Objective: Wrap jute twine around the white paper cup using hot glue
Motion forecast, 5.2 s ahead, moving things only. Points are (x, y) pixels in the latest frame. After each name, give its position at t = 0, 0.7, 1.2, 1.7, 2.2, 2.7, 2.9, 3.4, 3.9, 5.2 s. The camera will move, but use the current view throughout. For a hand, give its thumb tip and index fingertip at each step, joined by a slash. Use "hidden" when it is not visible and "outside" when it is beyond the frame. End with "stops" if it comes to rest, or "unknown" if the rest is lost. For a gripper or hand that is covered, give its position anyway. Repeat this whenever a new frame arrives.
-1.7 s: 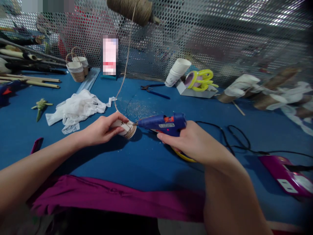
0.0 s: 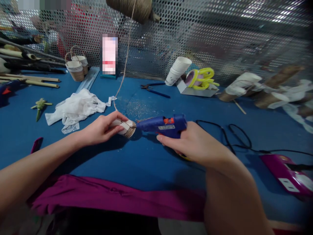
white paper cup: (125, 127) (125, 127) (125, 127) (125, 128) (125, 127) (129, 126) (130, 129) (134, 143) (130, 136) (135, 138)
blue hot glue gun: (166, 125) (163, 121) (167, 123) (167, 124) (164, 121) (177, 104) (174, 109) (174, 112) stops
jute twine strand: (125, 69) (125, 69) (125, 69) (125, 69) (125, 69) (125, 69) (125, 69) (131, 70) (145, 72) (138, 71)
left hand: (123, 127)/(126, 123) (123, 129)/(127, 124) (123, 128)/(127, 123) (123, 128)/(127, 123) (124, 132)/(130, 127) (126, 135)/(131, 130) (127, 137)/(133, 132) (131, 149)/(140, 143) (131, 139)/(135, 123) (131, 148)/(140, 137)
right hand: (157, 137)/(176, 142) (155, 131)/(169, 138) (158, 135)/(176, 141) (158, 136)/(173, 141) (155, 132)/(163, 139) (173, 108)/(175, 115) (173, 110)/(176, 112) (131, 122)/(124, 126) (156, 112)/(155, 111) (138, 122)/(140, 120)

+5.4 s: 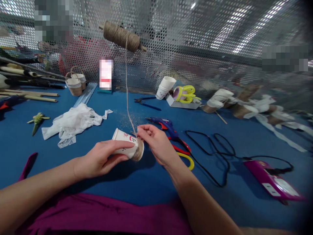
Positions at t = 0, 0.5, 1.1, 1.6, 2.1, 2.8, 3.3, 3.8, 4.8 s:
white paper cup: (128, 145) (124, 139) (121, 138) (121, 140) (120, 140) (120, 141) (122, 143) (127, 145) (124, 140)
jute twine strand: (127, 91) (127, 90) (125, 89) (123, 90) (122, 90) (123, 91) (123, 91) (127, 91) (118, 88)
left hand: (124, 155)/(133, 146) (123, 146)/(126, 126) (123, 141)/(125, 131) (123, 142)/(126, 131) (123, 137)/(124, 130) (123, 138)/(125, 131) (125, 142)/(128, 132) (126, 151)/(134, 135) (122, 145)/(128, 136)
right hand: (136, 129)/(138, 130) (135, 133)/(138, 139) (130, 140)/(134, 137) (129, 141)/(135, 138) (137, 132)/(134, 133) (128, 138)/(134, 136) (134, 130)/(139, 133) (136, 128)/(130, 130) (166, 130)/(170, 129)

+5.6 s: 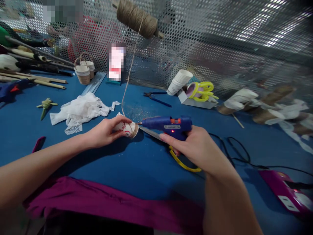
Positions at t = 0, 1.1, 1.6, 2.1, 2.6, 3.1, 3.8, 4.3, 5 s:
blue hot glue gun: (170, 125) (167, 129) (166, 131) (167, 129) (166, 130) (167, 131) stops
right hand: (159, 133)/(163, 135) (157, 136)/(158, 137) (157, 138)/(162, 145) (156, 136)/(164, 145) (156, 137)/(166, 148) (156, 139)/(171, 152) (157, 139)/(165, 148) (156, 137)/(169, 149) (157, 139)/(165, 148)

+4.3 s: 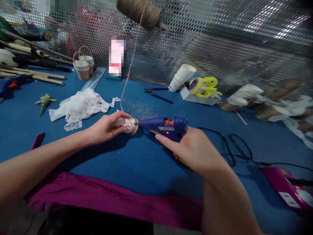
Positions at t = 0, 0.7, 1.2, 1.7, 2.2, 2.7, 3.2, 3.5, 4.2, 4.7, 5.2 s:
white paper cup: (127, 125) (126, 124) (128, 125) (128, 125) (128, 125) (128, 125) (127, 125) (127, 124) (128, 125) (129, 125) (135, 132)
blue hot glue gun: (167, 126) (167, 127) (169, 125) (168, 123) (168, 122) (169, 125) (168, 127) (167, 128) (168, 123) (168, 118) (172, 113)
left hand: (127, 127)/(130, 119) (127, 127)/(130, 119) (128, 129)/(132, 121) (126, 130)/(133, 122) (126, 131)/(133, 123) (128, 129)/(131, 121) (127, 128)/(130, 120) (127, 128)/(130, 119) (127, 131)/(132, 122) (126, 132)/(134, 125) (131, 141)/(140, 133)
right hand: (158, 133)/(171, 145) (158, 136)/(167, 144) (158, 132)/(174, 147) (157, 131)/(173, 146) (158, 131)/(174, 146) (158, 133)/(176, 150) unknown

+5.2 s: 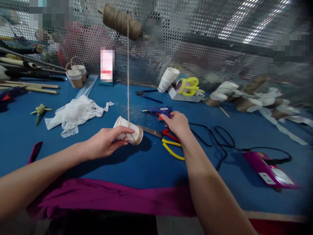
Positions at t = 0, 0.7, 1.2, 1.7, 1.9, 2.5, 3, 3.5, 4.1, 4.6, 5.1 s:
white paper cup: (129, 132) (131, 139) (127, 138) (129, 142) (128, 140) (131, 143) (133, 143) (133, 141) (133, 139) (133, 137) (128, 128)
jute twine strand: (128, 82) (140, 78) (142, 83) (141, 84) (143, 83) (141, 86) (139, 85) (137, 84) (135, 84) (129, 84) (125, 82)
left hand: (125, 141)/(133, 133) (129, 145)/(134, 132) (128, 142)/(132, 128) (129, 146)/(134, 131) (128, 144)/(133, 130) (129, 148)/(136, 134) (129, 149)/(137, 136) (129, 148)/(137, 136) (129, 147)/(136, 135) (128, 147)/(137, 137) (127, 142)/(133, 127)
right hand: (160, 113)/(165, 116) (142, 119)/(140, 117) (144, 130)/(142, 128) (147, 119)/(148, 117) (149, 118)/(149, 116) (146, 119)/(147, 118) (143, 121)/(144, 120) (139, 124)/(139, 123) (135, 127)/(135, 127) (140, 120)/(140, 123) (139, 125)/(140, 121)

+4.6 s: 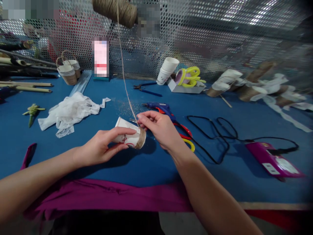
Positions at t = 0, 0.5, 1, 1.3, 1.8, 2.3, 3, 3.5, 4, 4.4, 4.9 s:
white paper cup: (130, 134) (125, 125) (120, 129) (120, 128) (124, 128) (122, 131) (126, 137) (127, 150) (121, 130) (122, 133) (120, 133)
blue hot glue gun: (162, 108) (162, 108) (162, 108) (162, 108) (162, 108) (162, 108) (162, 108) (162, 108) (160, 108) (159, 108) (164, 89)
jute twine strand: (124, 77) (119, 74) (118, 75) (118, 75) (121, 76) (119, 75) (124, 73) (117, 74) (107, 73) stops
left hand: (126, 145)/(135, 133) (124, 139)/(130, 123) (123, 129)/(126, 119) (123, 130)/(127, 120) (124, 135)/(130, 125) (124, 133)/(129, 127) (126, 141)/(135, 134) (129, 150)/(137, 144) (123, 132)/(129, 122) (123, 137)/(130, 125) (122, 131)/(126, 127)
right hand: (137, 116)/(138, 118) (137, 121)/(137, 117) (130, 126)/(132, 116) (129, 127)/(132, 117) (136, 115)/(134, 116) (141, 102)/(138, 106) (131, 92)/(127, 93) (130, 137)/(127, 142) (143, 103)/(142, 107) (161, 114)/(164, 112) (157, 101)/(158, 103)

